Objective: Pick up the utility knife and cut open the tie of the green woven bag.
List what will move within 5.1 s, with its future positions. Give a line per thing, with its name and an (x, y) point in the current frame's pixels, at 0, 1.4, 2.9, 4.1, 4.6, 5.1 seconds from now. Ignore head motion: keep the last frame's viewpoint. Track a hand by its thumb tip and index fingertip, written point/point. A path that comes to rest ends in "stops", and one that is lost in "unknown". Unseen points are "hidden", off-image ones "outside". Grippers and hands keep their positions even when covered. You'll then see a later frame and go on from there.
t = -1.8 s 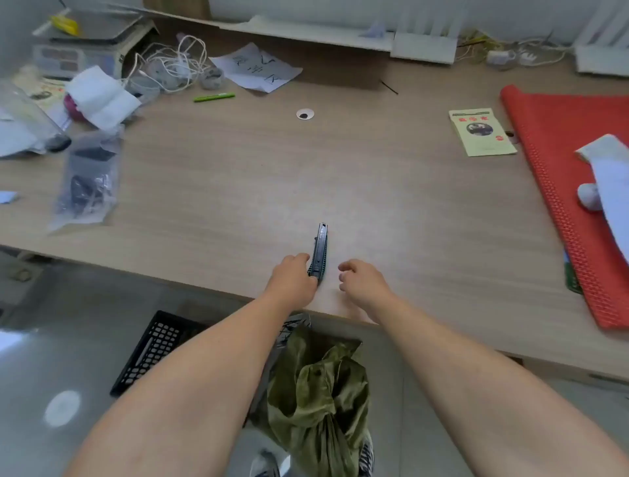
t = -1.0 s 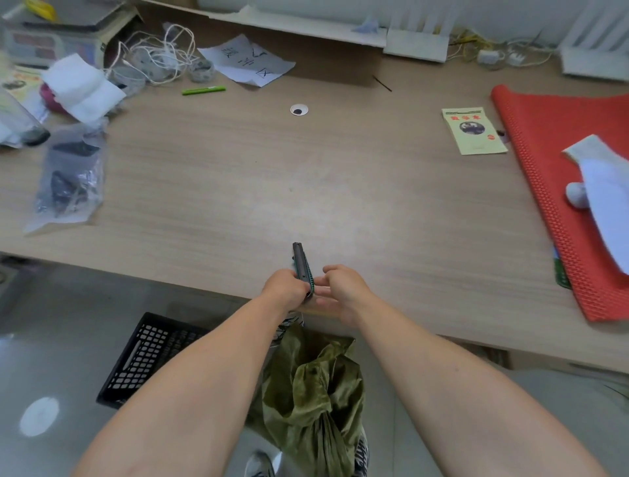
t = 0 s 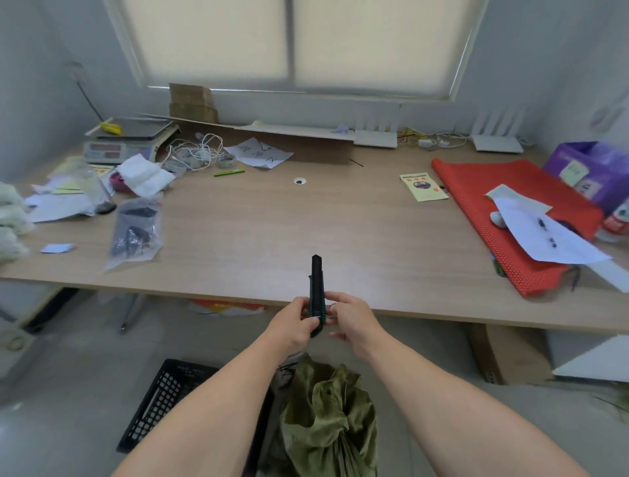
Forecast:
green and black utility knife: (317, 294) (292, 408) (317, 450) (308, 446) (319, 446) (311, 445)
green woven bag: (327, 418) (327, 418) (333, 437) stops
black zip tie: hidden hidden (342, 427) (332, 434) (336, 427) (335, 425)
left hand: (317, 317)/(314, 302) (297, 414)/(300, 409) (314, 462)/(319, 458) (309, 440)/(316, 443) (322, 458)/(323, 449) (309, 454)/(307, 439)
right hand: (336, 313)/(320, 294) (309, 428)/(297, 413) (345, 409)/(343, 406) (330, 425)/(329, 422) (337, 417)/(331, 418) (331, 412)/(331, 407)

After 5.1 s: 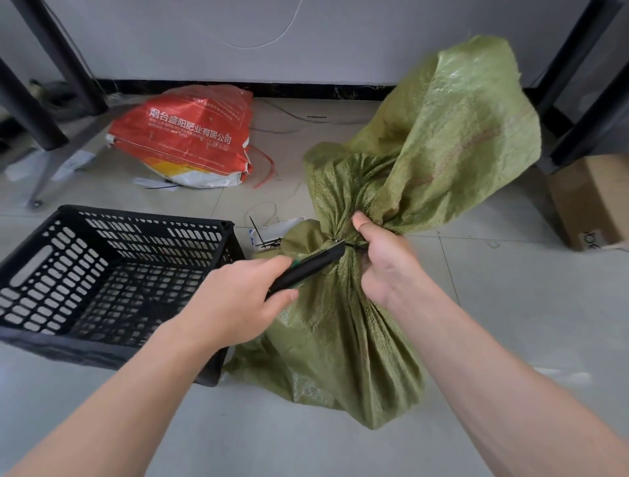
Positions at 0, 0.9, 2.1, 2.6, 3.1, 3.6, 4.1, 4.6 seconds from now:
green and black utility knife: (303, 270) (308, 271) (303, 270) (305, 272) (306, 268) (300, 275) (302, 273) (300, 249)
green woven bag: (349, 295) (348, 295) (343, 304) (340, 305) (339, 307) (337, 308) (336, 307) (329, 294)
black zip tie: (356, 247) (352, 242) (346, 246) (345, 249) (352, 249) (347, 249) (346, 247) (346, 236)
left hand: (299, 285)/(294, 263) (301, 283)/(300, 251) (295, 288)/(291, 259) (293, 292)/(290, 263) (286, 286)/(286, 258) (295, 286)/(294, 255) (300, 291)/(296, 261) (279, 268)/(277, 240)
right hand: (348, 217)/(345, 216) (353, 216)/(350, 216) (336, 240)/(327, 238) (334, 243)/(332, 244) (345, 244)/(337, 242) (340, 247)/(337, 243) (342, 245)/(335, 240) (339, 232)/(317, 229)

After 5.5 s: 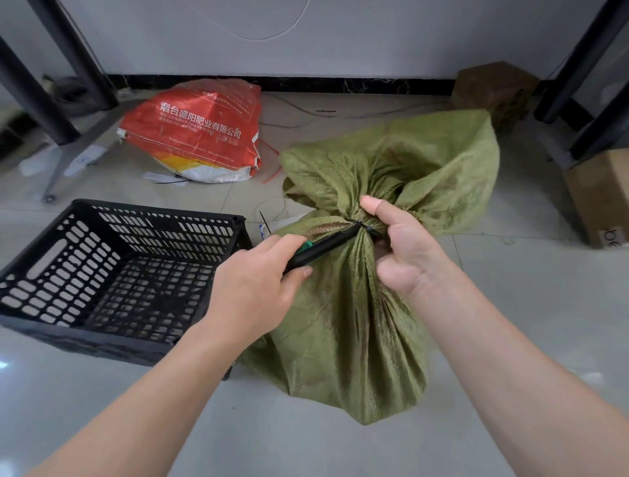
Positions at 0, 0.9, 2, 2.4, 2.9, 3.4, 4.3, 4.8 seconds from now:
green and black utility knife: (316, 250) (327, 241) (326, 242) (325, 232) (290, 225) (308, 261) (321, 264) (313, 264)
green woven bag: (352, 290) (345, 290) (342, 296) (342, 293) (340, 302) (365, 313) (379, 318) (378, 330)
black zip tie: (370, 229) (365, 211) (355, 210) hidden hidden hidden hidden hidden
left hand: (310, 265)/(305, 240) (324, 258)/(316, 237) (323, 259)/(306, 221) (324, 248)/(307, 205) (308, 251)/(296, 251) (321, 287)/(307, 277) (334, 284)/(320, 277) (334, 284)/(325, 275)
right hand: (358, 201)/(344, 210) (361, 210)/(337, 223) (340, 217)/(325, 234) (339, 215)/(322, 226) (339, 247)/(322, 248) (382, 289)/(388, 288) (502, 260)/(494, 263) (397, 224)/(382, 225)

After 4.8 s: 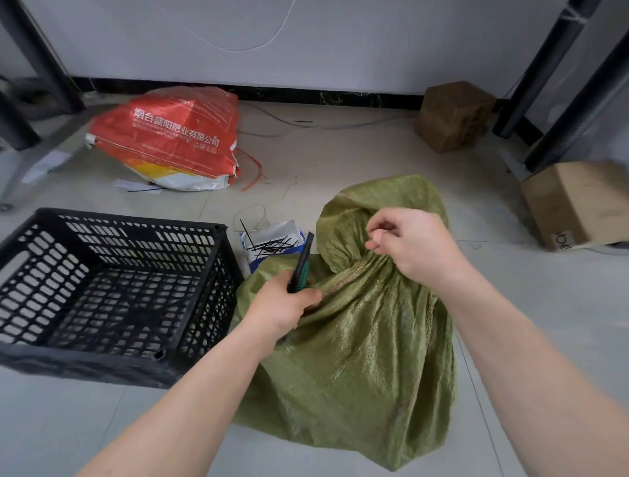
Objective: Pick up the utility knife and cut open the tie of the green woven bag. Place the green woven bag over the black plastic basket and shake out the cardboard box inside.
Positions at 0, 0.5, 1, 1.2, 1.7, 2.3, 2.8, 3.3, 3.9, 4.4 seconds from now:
green and black utility knife: (300, 270) (254, 250) (229, 227) (235, 226) (235, 243) (231, 254) (230, 307) (239, 342) stops
green woven bag: (359, 334) (356, 335) (356, 335) (356, 335) (356, 335) (356, 335) (379, 335) (393, 334) (375, 314) (390, 326)
black zip tie: hidden (283, 201) (269, 215) hidden hidden hidden hidden hidden hidden hidden
left hand: (321, 289)/(310, 281) (272, 252)/(272, 252) (245, 224)/(247, 231) (249, 222)/(249, 228) (242, 247)/(248, 241) (234, 269)/(230, 240) (239, 317)/(221, 312) (247, 355)/(234, 341) (263, 356)/(255, 351) (307, 342)/(307, 345)
right hand: (379, 230)/(366, 232) (295, 216)/(287, 224) (281, 214)/(271, 219) (276, 221)/(273, 224) (278, 229)/(268, 230) (250, 253)/(258, 256) (288, 314)/(280, 289) (294, 287)/(296, 278) (295, 240)/(296, 235) (387, 266)/(390, 267)

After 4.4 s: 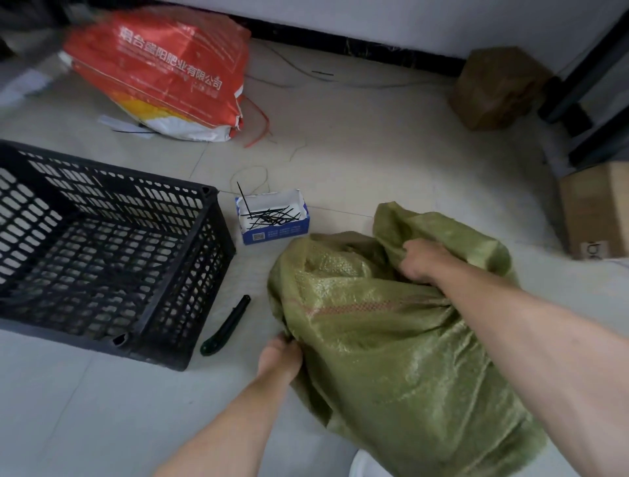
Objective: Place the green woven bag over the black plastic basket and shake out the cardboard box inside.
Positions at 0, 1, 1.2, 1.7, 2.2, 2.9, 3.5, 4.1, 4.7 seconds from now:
green woven bag: (398, 339) hidden hidden hidden outside outside outside outside hidden

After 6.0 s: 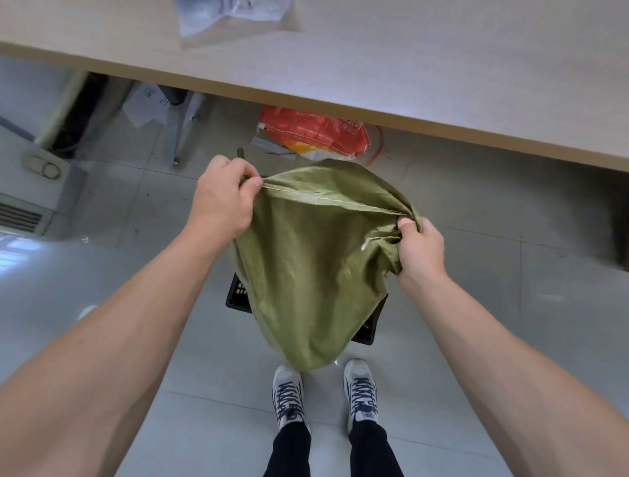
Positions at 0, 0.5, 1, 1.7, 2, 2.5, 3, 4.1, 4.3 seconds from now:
green woven bag: (314, 256) (318, 277) (312, 271) (320, 269) (321, 268) (320, 279) (313, 277) (297, 255) (293, 254)
left hand: (255, 170)/(255, 172) (271, 283)/(255, 239) (278, 311)/(262, 317) (254, 268)/(249, 265) (254, 267)/(251, 271) (232, 267)/(234, 271) (204, 258)/(215, 259) (164, 231)/(170, 242) (149, 225)/(162, 230)
right hand: (405, 217)/(394, 217) (392, 255)/(387, 258) (394, 210)/(385, 215) (402, 212)/(391, 216) (400, 217)/(388, 206) (411, 234)/(396, 236) (424, 215)/(404, 220) (414, 193)/(388, 197) (421, 190)/(389, 189)

